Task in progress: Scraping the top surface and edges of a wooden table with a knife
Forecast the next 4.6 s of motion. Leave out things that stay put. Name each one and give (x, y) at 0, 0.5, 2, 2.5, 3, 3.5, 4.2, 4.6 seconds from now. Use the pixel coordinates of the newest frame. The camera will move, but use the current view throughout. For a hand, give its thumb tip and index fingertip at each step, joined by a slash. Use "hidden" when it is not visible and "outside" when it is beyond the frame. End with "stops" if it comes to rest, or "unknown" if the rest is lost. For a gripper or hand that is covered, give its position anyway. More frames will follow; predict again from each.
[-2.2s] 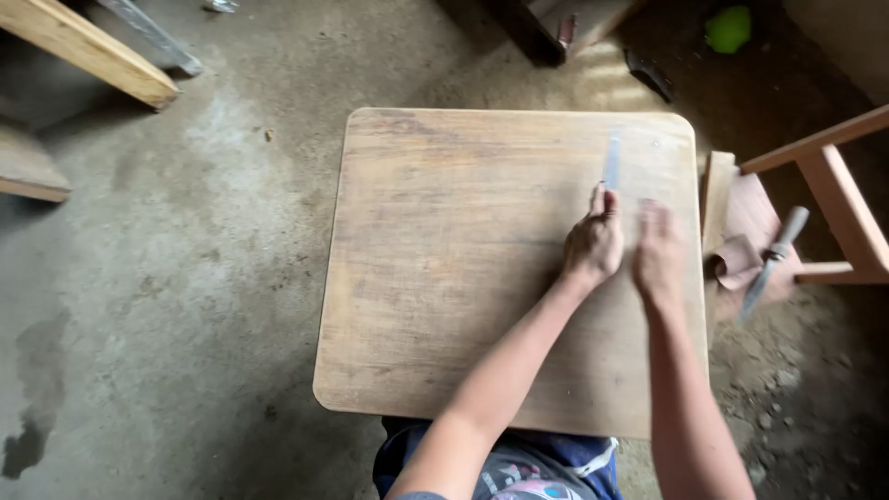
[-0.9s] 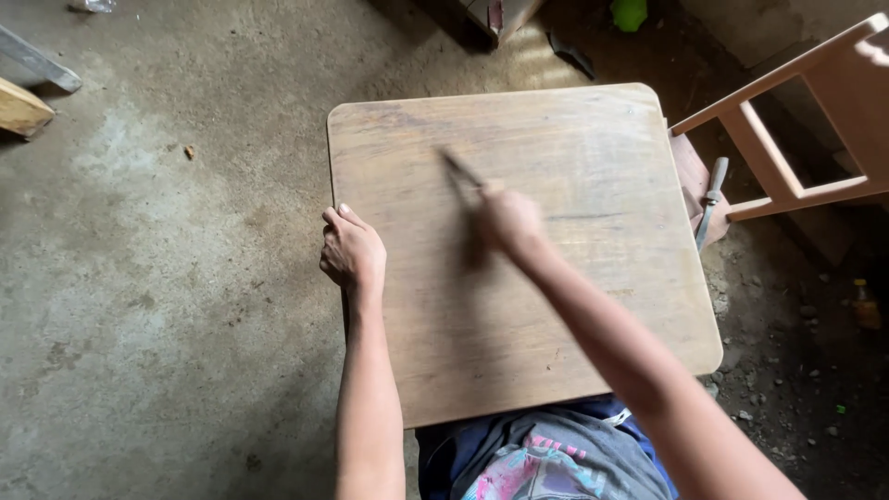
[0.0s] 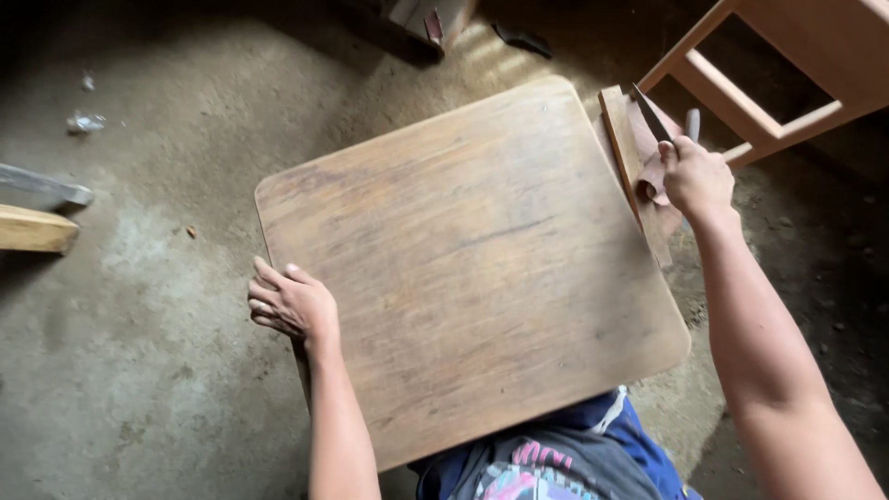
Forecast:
pointed steel scraping knife: (663, 135) (603, 126) (488, 138) (531, 110) (510, 118) (511, 110) (475, 151) (505, 124)
left hand: (288, 268)/(255, 262) (484, 158)/(479, 153) (347, 139)/(337, 155) stops
right hand: (664, 142)/(671, 166) (606, 161)/(598, 126) (514, 180)/(494, 138) (546, 162)/(529, 116) (536, 153)/(513, 115) (528, 149)/(511, 108) (505, 195)/(479, 157) (527, 171)/(508, 123)

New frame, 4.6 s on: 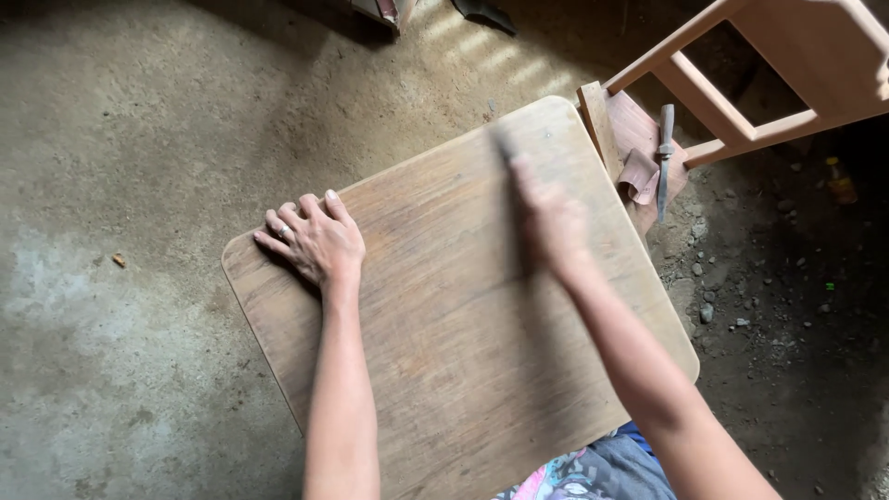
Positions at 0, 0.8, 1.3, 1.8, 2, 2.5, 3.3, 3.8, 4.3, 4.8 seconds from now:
pointed steel scraping knife: (513, 160) (564, 165) (515, 196) (579, 147) (499, 189) (480, 222) (591, 163) (541, 199) (583, 186) (598, 175)
left hand: (329, 195)/(316, 210) (330, 195)/(315, 210) (329, 195)/(316, 210) (332, 192)/(319, 208) (333, 192)/(320, 208) (339, 189)/(322, 191) (448, 153)/(436, 153) stops
right hand: (538, 209)/(518, 162) (578, 213)/(562, 177) (544, 243)/(521, 206) (586, 192)/(581, 151) (531, 232)/(508, 198) (497, 258)/(478, 227) (604, 216)/(598, 171) (554, 246)/(547, 208) (590, 232)/(583, 194) (600, 219)/(600, 181)

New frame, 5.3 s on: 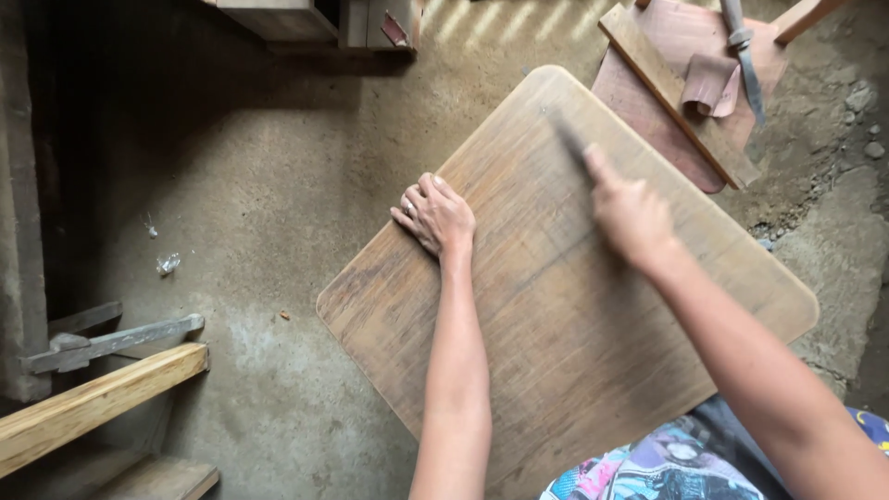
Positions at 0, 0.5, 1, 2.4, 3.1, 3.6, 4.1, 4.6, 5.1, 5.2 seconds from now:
pointed steel scraping knife: (582, 149) (579, 156) (533, 189) (561, 165) (542, 179) (576, 149) (583, 138) (593, 110) (548, 147) (512, 180)
right hand: (603, 190)/(587, 155) (594, 201)/(584, 165) (565, 231)/(543, 190) (583, 205)/(568, 171) (566, 220)/(551, 184) (600, 194)/(583, 155) (597, 183)/(583, 140) (609, 152)/(600, 108) (583, 202)/(558, 147) (550, 219)/(523, 180)

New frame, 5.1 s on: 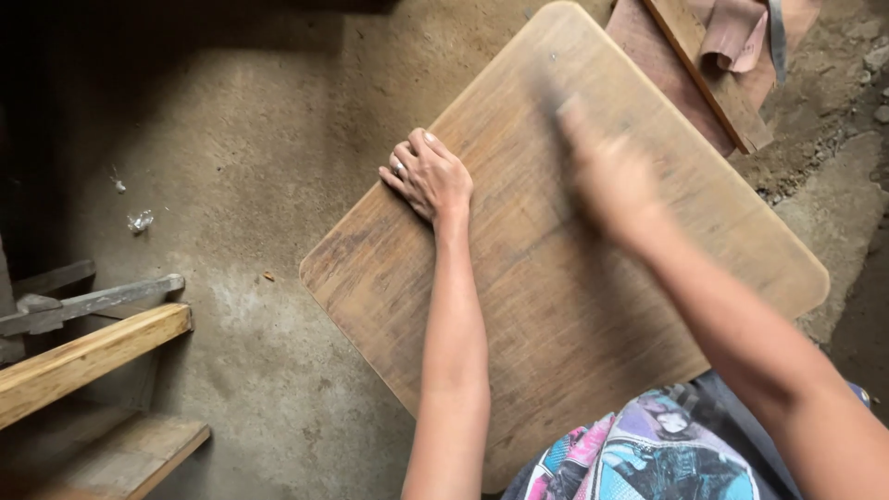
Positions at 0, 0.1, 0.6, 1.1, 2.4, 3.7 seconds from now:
pointed steel scraping knife: (558, 100) (515, 138) (497, 127) (581, 53) (532, 117) (523, 119)
left hand: (426, 137)/(424, 136) (426, 136)/(420, 131) (424, 142)/(406, 133) (422, 146)/(401, 136) (418, 150)/(399, 136) (559, 145)/(521, 123)
right hand: (593, 165)/(569, 101) (555, 183)/(528, 138) (531, 171)/(512, 128) (562, 159)/(547, 123) (553, 167)/(543, 126) (603, 92)/(609, 50)

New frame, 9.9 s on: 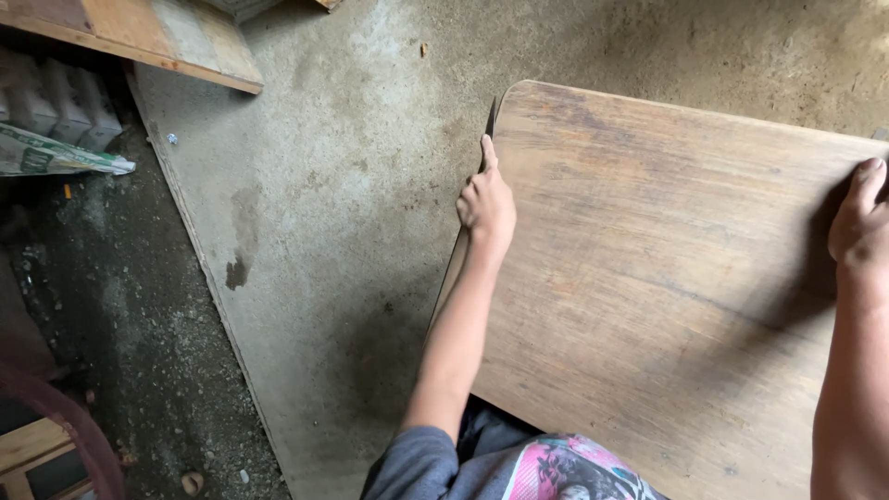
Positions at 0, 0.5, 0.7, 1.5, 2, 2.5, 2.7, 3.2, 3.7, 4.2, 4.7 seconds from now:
pointed steel scraping knife: (488, 136) (538, 130) (563, 160) (550, 142) (479, 133) (504, 116) (504, 118) (501, 107) (503, 111) (484, 105) (484, 96)
left hand: (484, 179)/(480, 140) (540, 148)/(539, 131) (564, 176)/(557, 149) (460, 229)/(451, 224) (452, 228)/(441, 222) (450, 227)/(438, 221) (451, 225)/(443, 225) (452, 227)/(444, 227) (460, 227)/(453, 222) (461, 225)/(451, 223) (452, 225)/(443, 228)

